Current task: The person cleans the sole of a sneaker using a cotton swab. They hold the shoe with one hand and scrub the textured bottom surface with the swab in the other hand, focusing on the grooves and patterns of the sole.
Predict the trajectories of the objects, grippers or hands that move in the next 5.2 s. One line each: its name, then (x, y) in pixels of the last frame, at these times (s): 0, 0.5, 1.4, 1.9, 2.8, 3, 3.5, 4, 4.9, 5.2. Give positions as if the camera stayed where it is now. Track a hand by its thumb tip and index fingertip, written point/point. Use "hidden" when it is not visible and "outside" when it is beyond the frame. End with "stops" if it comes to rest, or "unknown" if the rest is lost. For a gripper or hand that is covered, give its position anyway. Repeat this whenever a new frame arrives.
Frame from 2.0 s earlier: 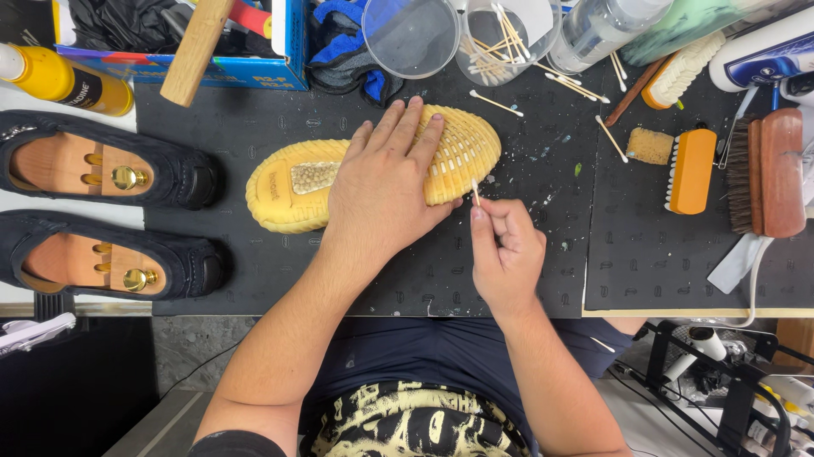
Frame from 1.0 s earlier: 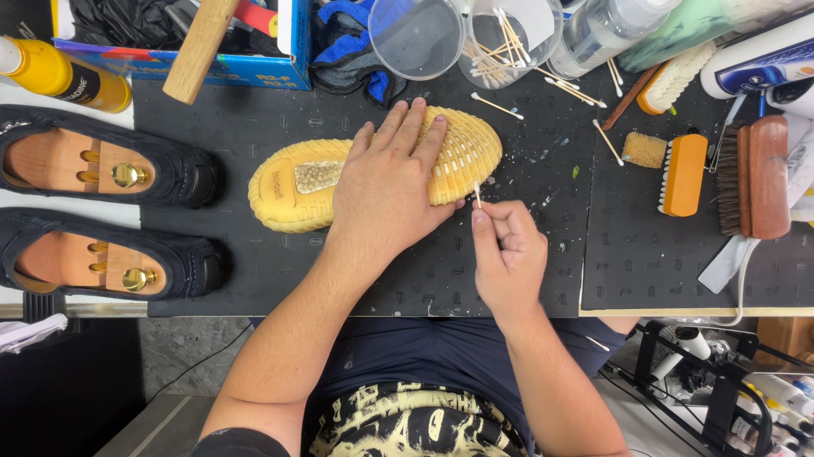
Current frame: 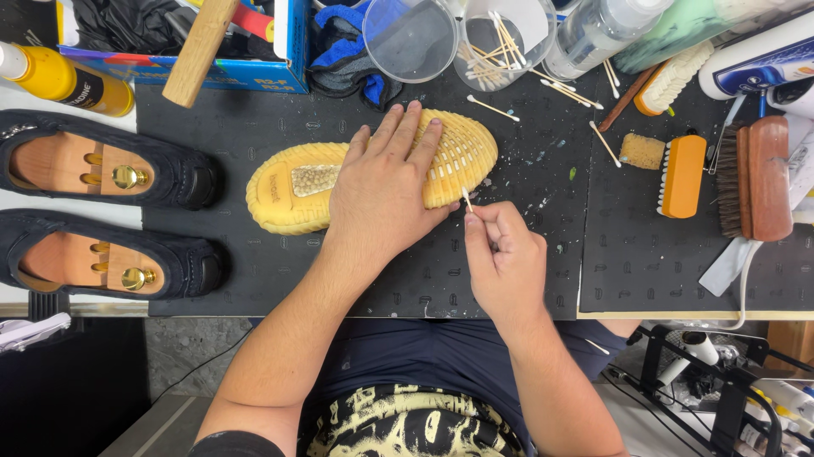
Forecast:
sneaker with yellow sole: (371, 174) (371, 175) (372, 175) (372, 177) (412, 185) (415, 183) (431, 196) (399, 230) (359, 185) (361, 186)
cotton swab: (469, 206) (481, 192) (503, 175) (500, 166) (579, 175) (573, 154) (557, 180) (475, 237) (472, 192) (473, 182)
left hand: (449, 209)/(431, 117) (452, 212)/(432, 118) (464, 180)/(432, 119) (462, 189)/(432, 126) (360, 242)/(317, 116) (371, 244)/(315, 110) (356, 226)/(328, 109) (437, 193)/(428, 114) (441, 222)/(448, 103) (440, 221)/(447, 104)
right hand: (472, 214)/(471, 216) (485, 201)/(484, 205) (505, 180)/(503, 186) (504, 177)/(505, 181) (582, 178)/(583, 176) (575, 158)/(576, 158) (558, 184)/(557, 186) (478, 244)/(476, 238) (474, 199)/(476, 197) (472, 187)/(476, 193)

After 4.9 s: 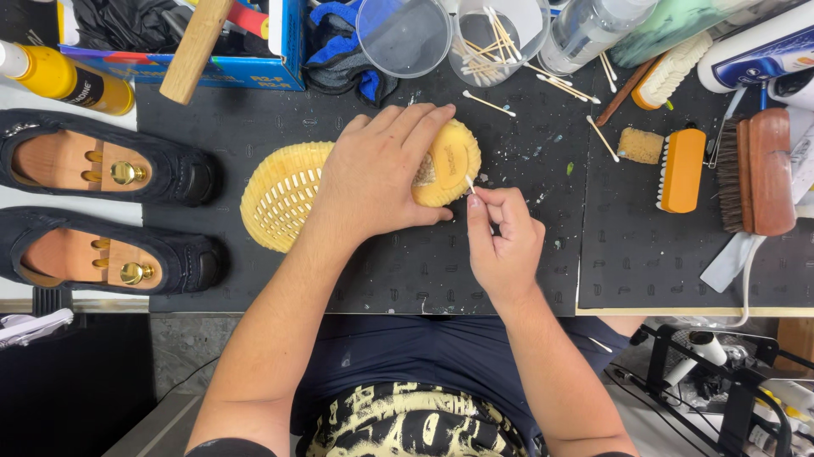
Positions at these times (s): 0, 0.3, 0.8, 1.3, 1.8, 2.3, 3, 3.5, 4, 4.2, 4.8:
cotton swab: (473, 190) (475, 181) (475, 176) (476, 175) (473, 161) (475, 167) (475, 158) (473, 160) (477, 174) (493, 155) (487, 150)
right hand: (476, 198)/(477, 196) (474, 186)/(477, 192) (476, 183)/(479, 189) (479, 182)/(484, 186) (476, 165)/(483, 173) (478, 163)/(484, 172) (477, 156)/(484, 171) (477, 162)/(483, 178) (482, 166)/(485, 182) (498, 151)/(493, 151) (495, 148)/(498, 143)

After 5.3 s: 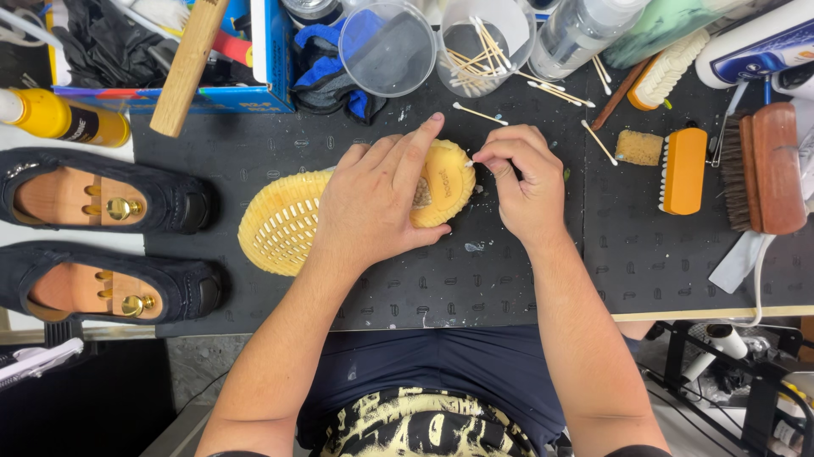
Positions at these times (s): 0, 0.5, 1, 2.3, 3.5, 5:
cotton swab: (476, 161) (531, 137) (528, 108) (524, 119) (510, 111) (510, 111)
cotton swab: (481, 114) (481, 114) (481, 114) (522, 123) (508, 117) (508, 117)
cotton swab: (599, 142) (599, 142) (599, 142) (599, 142) hidden (521, 107)
left hand: (444, 235)/(433, 109) (444, 235)/(437, 121) (443, 237)/(435, 125) (444, 235)/(441, 132) stops
right hand: (485, 154)/(481, 153) (537, 149)/(539, 144) (541, 121)/(539, 115) (539, 141)/(545, 139) (549, 114)/(551, 113) (536, 107)/(537, 104)

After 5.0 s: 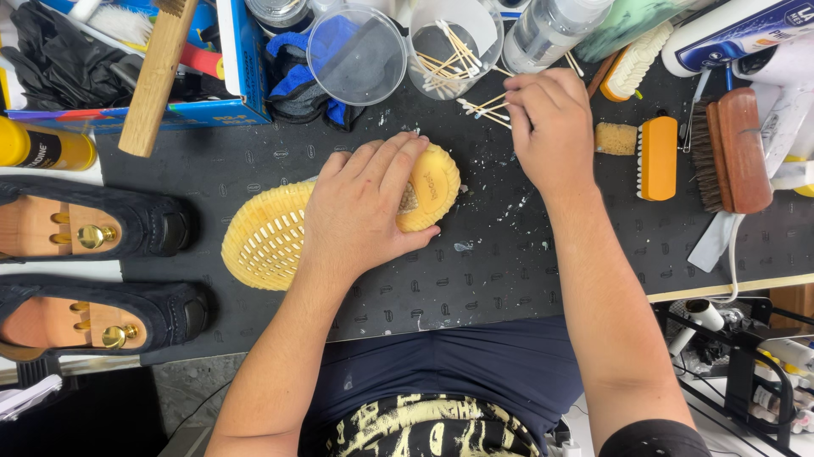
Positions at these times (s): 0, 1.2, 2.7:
cotton swab: (499, 107) (535, 111) (535, 111)
cotton swab: hidden (605, 50) outside
right hand: (513, 106)/(513, 103) (599, 69)/(609, 57) outside

